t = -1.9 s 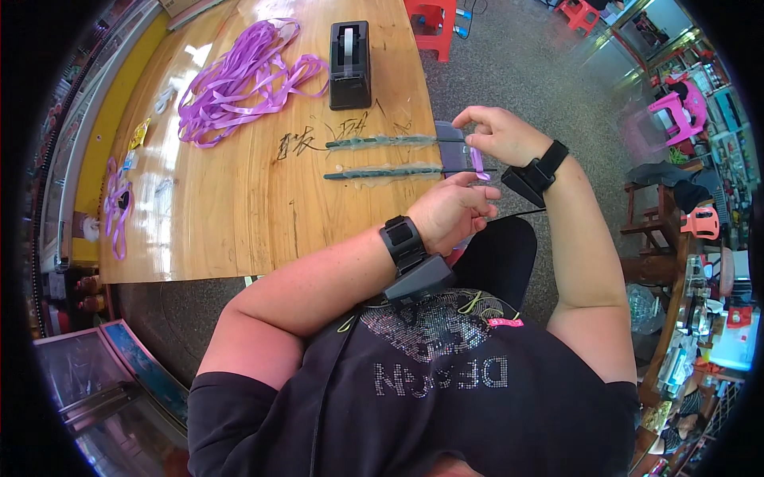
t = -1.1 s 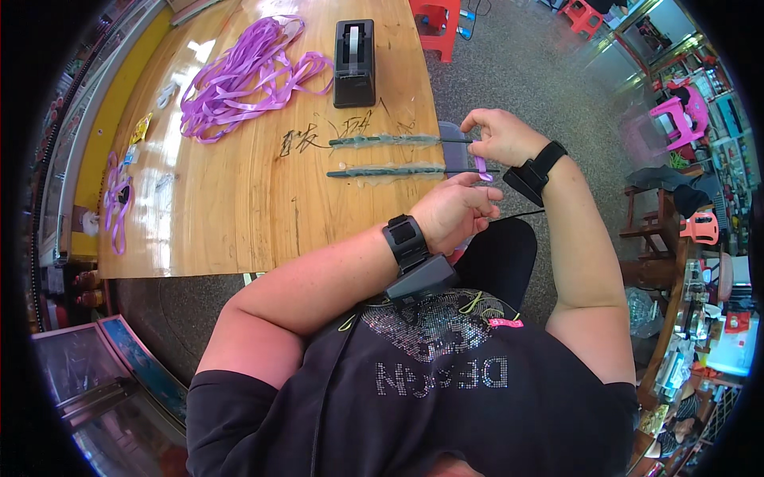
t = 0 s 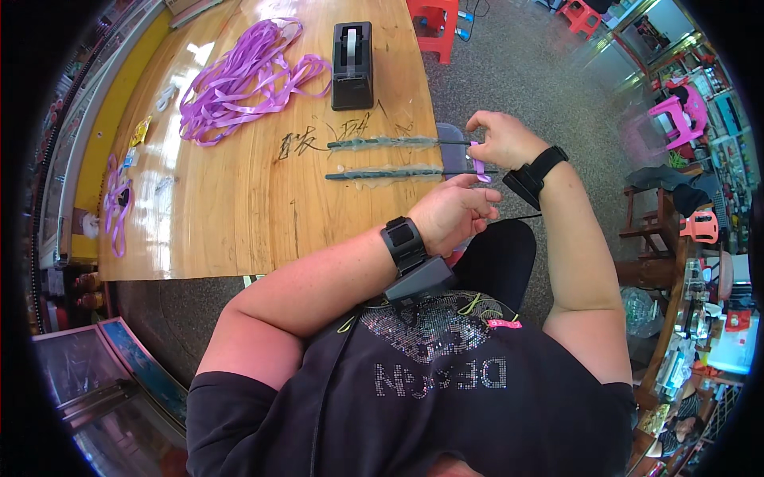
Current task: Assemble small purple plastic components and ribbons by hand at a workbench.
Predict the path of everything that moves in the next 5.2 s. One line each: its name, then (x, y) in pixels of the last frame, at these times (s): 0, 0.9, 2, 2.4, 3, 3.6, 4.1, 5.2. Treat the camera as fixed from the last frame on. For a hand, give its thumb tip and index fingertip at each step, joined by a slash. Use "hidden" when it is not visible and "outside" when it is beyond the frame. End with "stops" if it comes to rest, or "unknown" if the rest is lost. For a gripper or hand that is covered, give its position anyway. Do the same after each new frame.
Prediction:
purple ribbon loop: (479, 166) (476, 161) (475, 162) (476, 163) (475, 161) (498, 174) hidden hidden
left hand: (488, 209)/(489, 182) (485, 206)/(493, 187) (485, 207)/(492, 185) (486, 208)/(491, 186) (483, 206)/(493, 184) (485, 204)/(494, 191) (476, 178)/(482, 172) (290, 92)/(278, 88)
right hand: (474, 149)/(473, 127) (473, 154)/(455, 158) (483, 152)/(472, 155) (471, 156)/(457, 161) (481, 151)/(466, 156) (502, 156)/(492, 158) (589, 219)/(577, 206) (651, 445)/(644, 455)

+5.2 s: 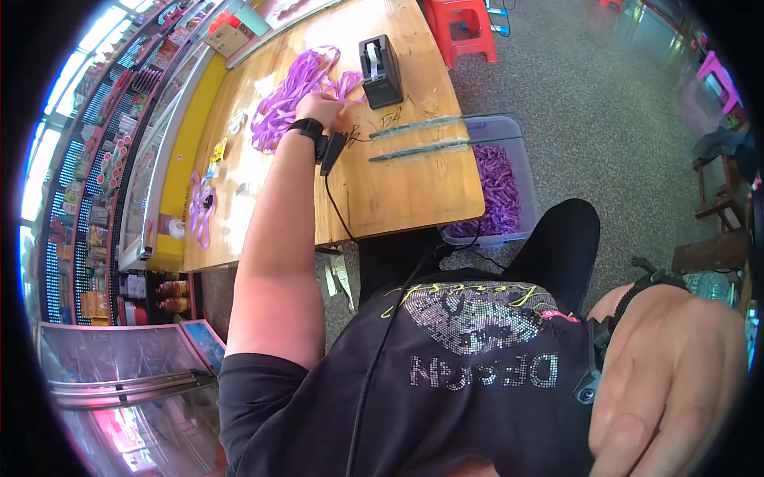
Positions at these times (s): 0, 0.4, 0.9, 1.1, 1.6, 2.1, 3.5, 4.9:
purple ribbon loop: (325, 88) (263, 36) (491, 56) (578, 90) (543, 97) (545, 142) (495, 130) (499, 137)
left hand: (336, 104)/(327, 103) (226, 16)/(232, 16) outside (580, 7)/(594, 21) (482, 19)/(489, 23) (455, 79)/(454, 74) (480, 116)/(487, 112) (478, 118)/(487, 116)
right hand: (695, 406)/(683, 423) (654, 185)/(631, 180) (589, 135)/(567, 107) (588, 139)/(561, 110) (592, 154)/(584, 150) (584, 124)/(589, 124) (513, 137)/(505, 138) (505, 156)/(498, 160)

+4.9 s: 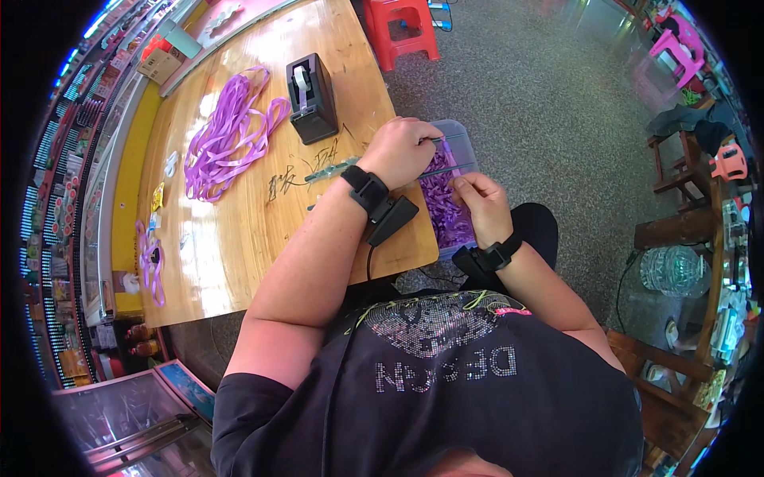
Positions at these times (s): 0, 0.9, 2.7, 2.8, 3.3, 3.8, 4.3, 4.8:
purple ribbon loop: (451, 161) (468, 173) (452, 153) stops
left hand: (427, 143)/(437, 138) (453, 171)/(465, 157) (437, 137)/(443, 134) stops
right hand: (459, 181)/(451, 186) (478, 166)/(472, 181) (442, 121)/(438, 127) (457, 119)/(450, 123) (455, 140)/(440, 141) (450, 163)/(444, 163) (457, 168)/(450, 174) (460, 177)/(450, 185)

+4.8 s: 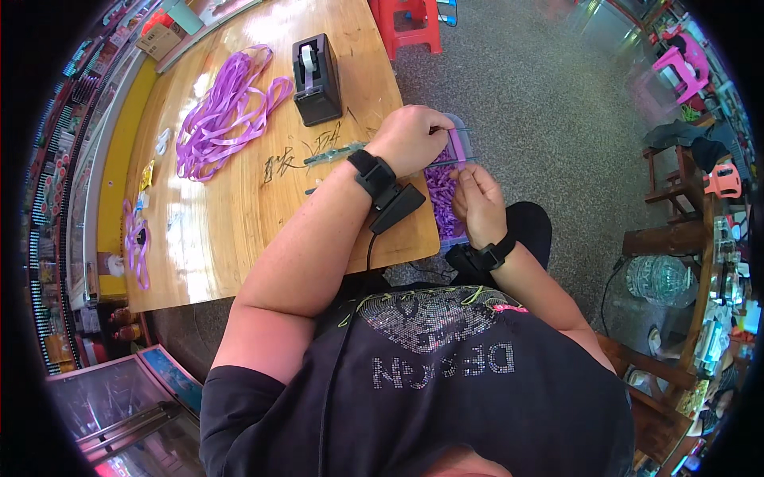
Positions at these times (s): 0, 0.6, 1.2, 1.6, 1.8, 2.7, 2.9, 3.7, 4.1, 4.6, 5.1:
purple ribbon loop: (457, 145) (466, 161) (458, 123) (450, 118) (451, 124) (457, 145) stops
left hand: (444, 134)/(448, 126) (460, 168)/(472, 158) (457, 114)/(462, 120) (440, 118)/(440, 117) (444, 128)/(448, 122) (438, 136)/(451, 130) stops
right hand: (464, 171)/(452, 178) (478, 165)/(467, 176) (461, 142)/(459, 137) (447, 115)/(445, 118) (446, 117)/(443, 120) (456, 140)/(446, 134) (452, 144)/(445, 139) (447, 143)/(448, 132) (446, 144)/(441, 141) (450, 146)/(444, 145) (458, 158)/(448, 162)

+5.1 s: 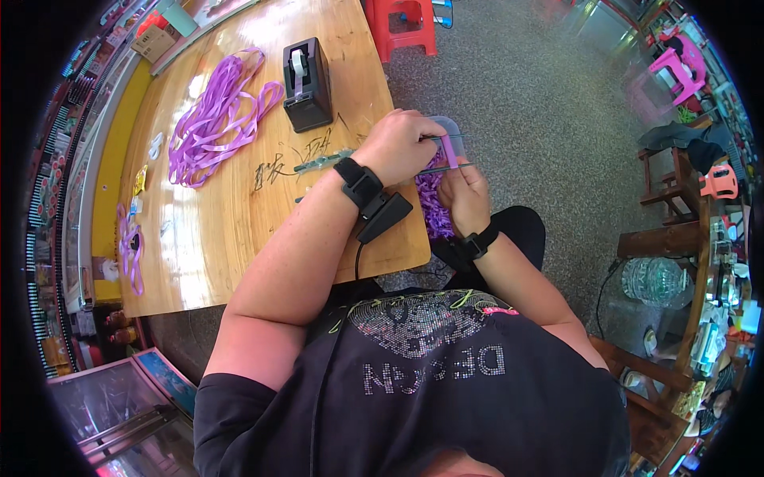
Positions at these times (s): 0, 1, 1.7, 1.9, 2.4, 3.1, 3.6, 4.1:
piece of clear tape: hidden hidden hidden hidden (296, 78) (332, 118) (435, 125) (445, 131)
left hand: (429, 144)/(443, 134) (453, 175)/(455, 169) (461, 185)/(470, 172) (466, 177)/(474, 180) (476, 172)/(487, 177) (487, 195)/(492, 200) (471, 200)/(471, 174) (467, 205)/(470, 178)
right hand: (451, 164)/(440, 168) (459, 175)/(450, 185) (479, 131)/(470, 138) (357, 69)/(353, 76) (299, 77)/(304, 79) (337, 122)/(342, 121) (447, 129)/(422, 119) (448, 143)/(437, 125)

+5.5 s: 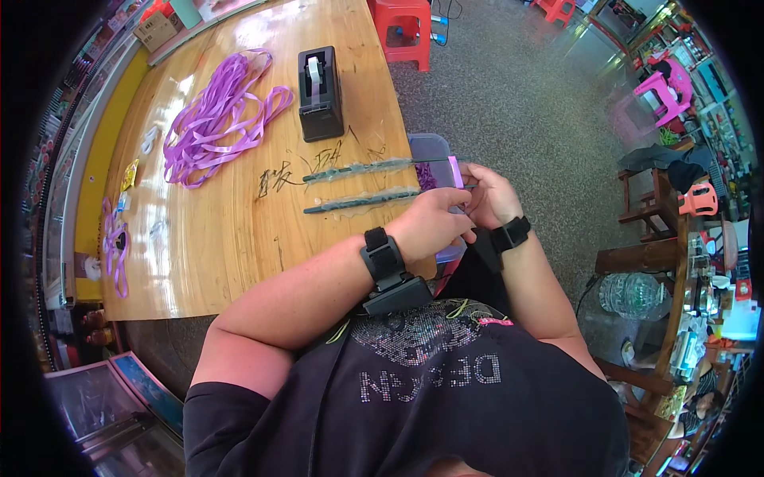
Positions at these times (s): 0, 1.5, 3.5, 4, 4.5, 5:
purple ribbon loop: hidden hidden outside (564, 212) (534, 188) (486, 170)
right hand: (474, 164)/(451, 166) (457, 156)/(446, 167) (494, 237)/(486, 234) (552, 202)/(536, 184) (540, 209)/(530, 208) (528, 205)/(524, 203)

